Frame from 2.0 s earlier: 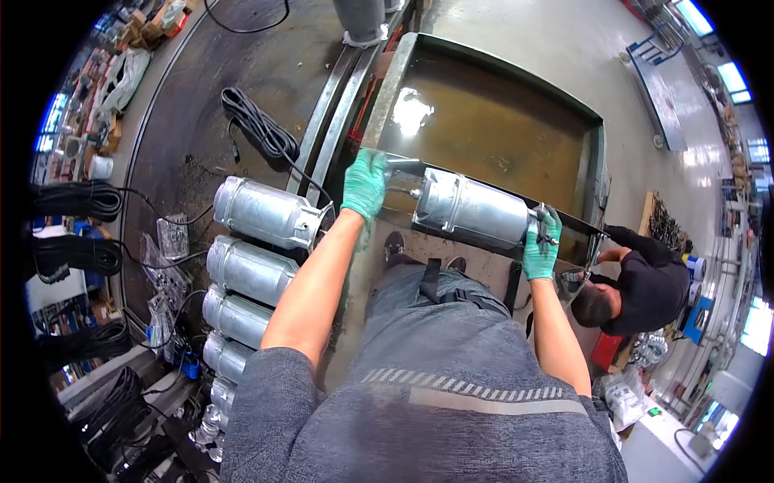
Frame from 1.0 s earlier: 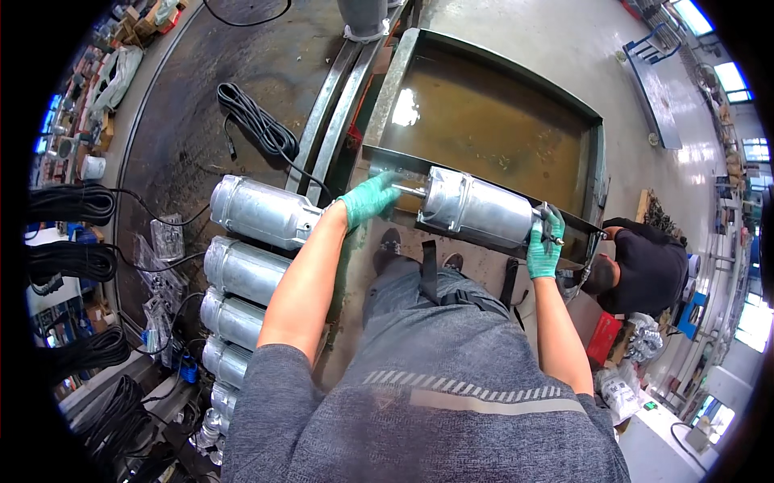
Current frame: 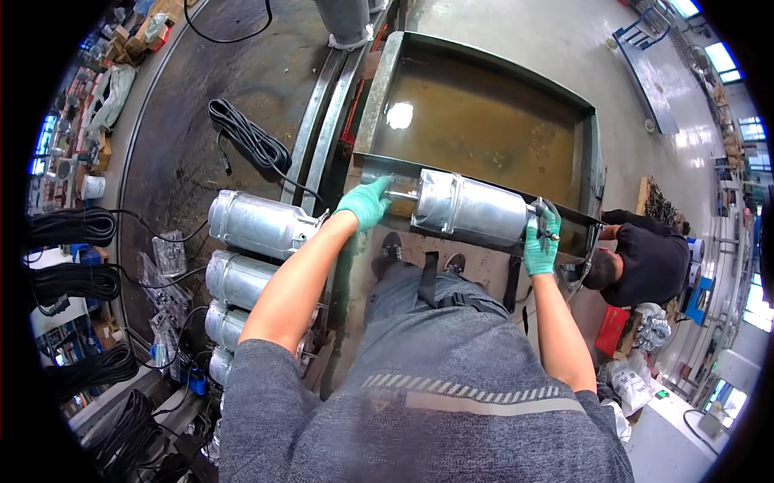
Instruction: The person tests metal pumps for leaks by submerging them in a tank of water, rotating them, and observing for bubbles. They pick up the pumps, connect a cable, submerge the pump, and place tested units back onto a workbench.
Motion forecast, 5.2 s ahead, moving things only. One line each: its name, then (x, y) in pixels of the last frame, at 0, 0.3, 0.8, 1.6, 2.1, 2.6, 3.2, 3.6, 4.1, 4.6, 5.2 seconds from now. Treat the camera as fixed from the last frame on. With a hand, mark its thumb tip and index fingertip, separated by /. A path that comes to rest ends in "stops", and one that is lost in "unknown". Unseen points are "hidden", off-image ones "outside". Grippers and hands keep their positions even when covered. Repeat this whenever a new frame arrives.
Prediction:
air hose with metal nozzle: (588, 260) (588, 260) (588, 260) (588, 260) (588, 260) (588, 260) (589, 240) (518, 236) (361, 240) (359, 234) (357, 232)
left hand: (388, 204)/(386, 180) (400, 193)/(403, 186) (396, 196)/(381, 193) (399, 177)/(394, 200) (390, 207)/(388, 188) (386, 202)/(377, 177) (378, 225)/(374, 218) (508, 230)/(487, 183) (352, 173)/(355, 184) (373, 180)/(376, 185) (374, 177)/(375, 189)
right hand: (533, 220)/(538, 204) (532, 219)/(537, 204) (531, 220)/(536, 203) (530, 218)/(535, 203) (530, 220)/(535, 203) (526, 227)/(544, 201) (582, 242)/(576, 246) (493, 262)/(494, 248) (551, 231)/(564, 208) (524, 234)/(528, 216) (528, 236)/(529, 216)

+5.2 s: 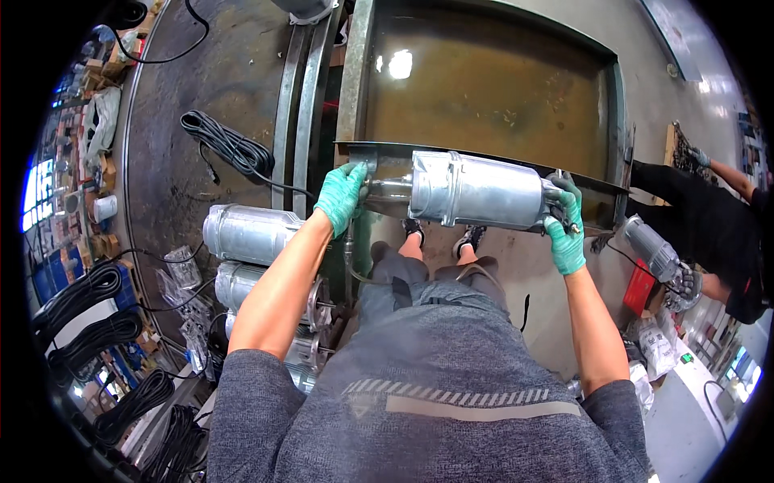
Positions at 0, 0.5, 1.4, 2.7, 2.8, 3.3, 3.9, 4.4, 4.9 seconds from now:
smooth silver metal pump: (480, 191) (478, 190) (461, 181) (519, 109) (510, 113) (482, 113) stops
air hose with metal nozzle: (351, 232) (365, 221) (614, 214) (612, 222) stops
left hand: (365, 163)/(369, 176) (324, 152)/(332, 151) (315, 197)/(307, 191) (374, 107)/(365, 109) (396, 106)/(387, 107) (395, 109)/(380, 117) (399, 114)/(385, 119) (402, 111)/(388, 117) (397, 109)/(384, 112)
right hand: (547, 219)/(547, 195) (549, 232)/(568, 183) (601, 226)/(609, 227) (584, 105)/(577, 105) (564, 103)/(558, 104) (538, 111)/(540, 105) (541, 116)/(540, 106) (547, 116)/(546, 109) (529, 112)/(534, 106)

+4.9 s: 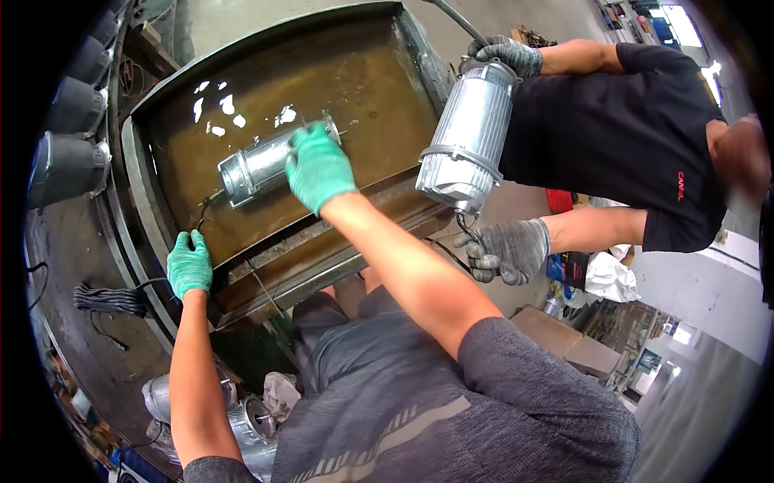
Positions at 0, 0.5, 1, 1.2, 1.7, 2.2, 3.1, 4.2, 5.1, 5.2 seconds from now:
ribbed silver metal pump: (469, 139) (469, 139) (469, 139) (469, 139) (475, 150) (472, 167) (185, 403) (156, 335) (155, 362) (151, 359)
left hand: (194, 232)/(190, 238) (237, 228)/(232, 222) (431, 213)/(445, 219) (421, 237)/(428, 223) (412, 232)/(396, 221) (421, 236)/(426, 241) (139, 463)/(136, 459) (105, 366)/(104, 355) (92, 367)/(83, 356) (85, 371)/(77, 358)
right hand: (292, 155)/(296, 144) (492, 268)/(481, 243) (509, 77)/(517, 82) (494, 72)/(508, 68) (497, 77)/(518, 71) (505, 94)/(508, 92) (200, 273)/(218, 274) (215, 348)/(224, 329) (320, 289)/(321, 284) (313, 291)/(313, 285)

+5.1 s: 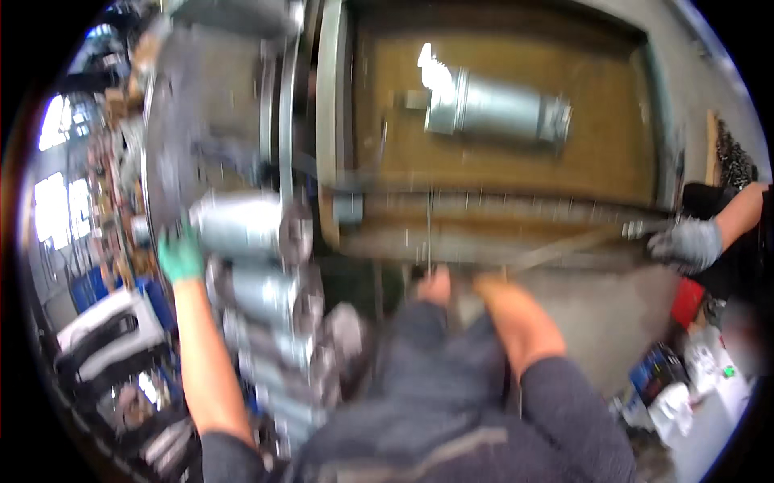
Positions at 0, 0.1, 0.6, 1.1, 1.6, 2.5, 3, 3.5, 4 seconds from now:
ribbed silver metal pump: (248, 226) (245, 220) (262, 203) (267, 200) (245, 219) (245, 213) (245, 213) (262, 203) (249, 202)
coiled black power cable: hidden hidden (536, 344) (581, 411) (107, 413) (79, 289) stops
left hand: (171, 195)/(167, 180) (160, 193)/(159, 178) (178, 210)/(184, 205) (185, 206)/(190, 200) (186, 246)/(189, 227) (192, 297)/(196, 270) (196, 263)/(194, 258) (208, 182)/(225, 178) (212, 182)/(221, 179)
right hand: (469, 258)/(471, 254) (462, 256)/(463, 250) (520, 325)/(535, 293) (564, 374)/(600, 298) (112, 386)/(65, 370) (80, 316)/(70, 315) (283, 200)/(299, 182) (317, 239)/(331, 191) (283, 174)/(308, 189)

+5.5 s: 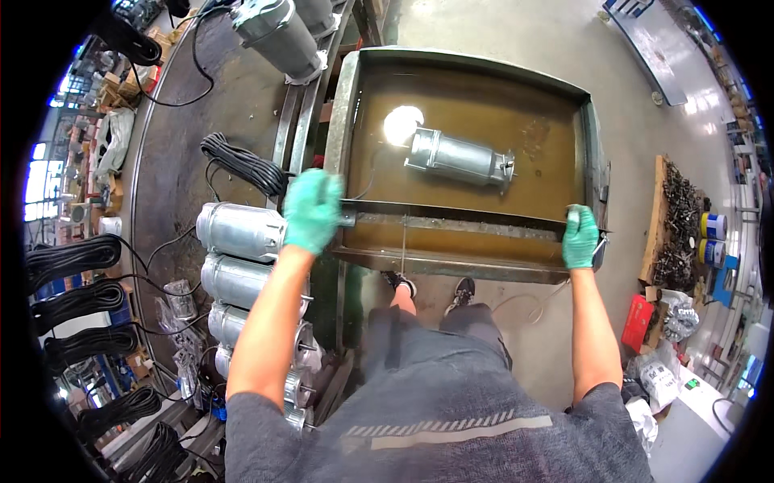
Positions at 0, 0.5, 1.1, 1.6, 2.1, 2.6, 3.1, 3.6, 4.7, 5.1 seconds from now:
smooth silver metal pump: (458, 158) (458, 158) (458, 158) (458, 158) (458, 158) (458, 158) (458, 158) (458, 158) (451, 55) (445, 52)
rectangular metal water tank: (466, 165) (475, 168) (473, 155) (474, 126) (473, 95) (471, 74) (465, 69) (468, 68) (469, 69) (475, 67)
left hand: (332, 182)/(323, 179) (386, 169)/(376, 183) (386, 157)/(375, 170) (402, 117)/(390, 130) (406, 68)/(394, 79) (411, 45)/(402, 56) (411, 35)/(402, 50) (415, 37)/(406, 51) (366, 38)/(355, 52) (392, 31)/(392, 44)
right hand: (570, 210)/(567, 209) (568, 196)/(569, 203) (567, 183)/(569, 191) (573, 140)/(574, 147) (568, 96)/(569, 106) (567, 78)/(569, 88) (564, 81)/(568, 88) (565, 79)/(569, 87) (545, 61)/(548, 69) (393, 34)/(388, 45)

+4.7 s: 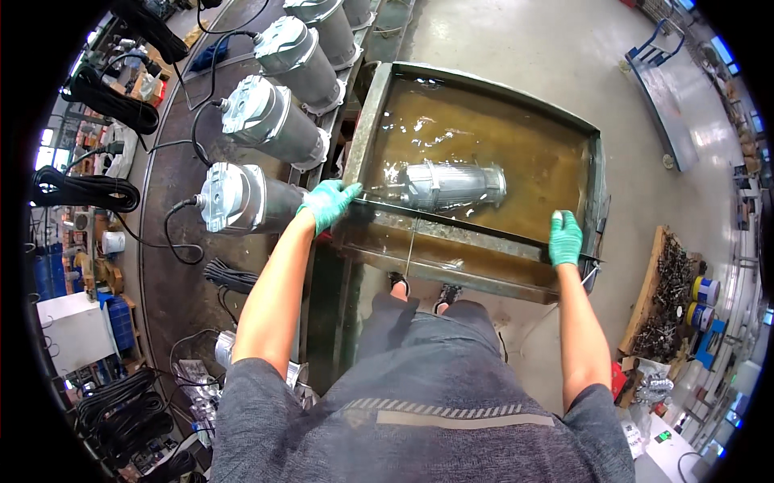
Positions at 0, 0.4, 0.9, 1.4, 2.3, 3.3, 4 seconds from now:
smooth silver metal pump: (453, 186) (450, 190) (460, 185) (455, 193) (438, 197) (454, 220) (455, 204)
left hand: (359, 187)/(348, 195) (381, 227)/(382, 231) (397, 162)/(412, 175) (432, 172)/(435, 170) (438, 252)/(438, 236) (394, 315)/(406, 305) (350, 245)/(360, 244)
right hand: (553, 213)/(554, 216) (387, 198)/(381, 213) (417, 208)/(412, 215) (385, 239)/(385, 242) (474, 266)/(465, 267) (536, 226)/(535, 212) (546, 212)/(545, 206)

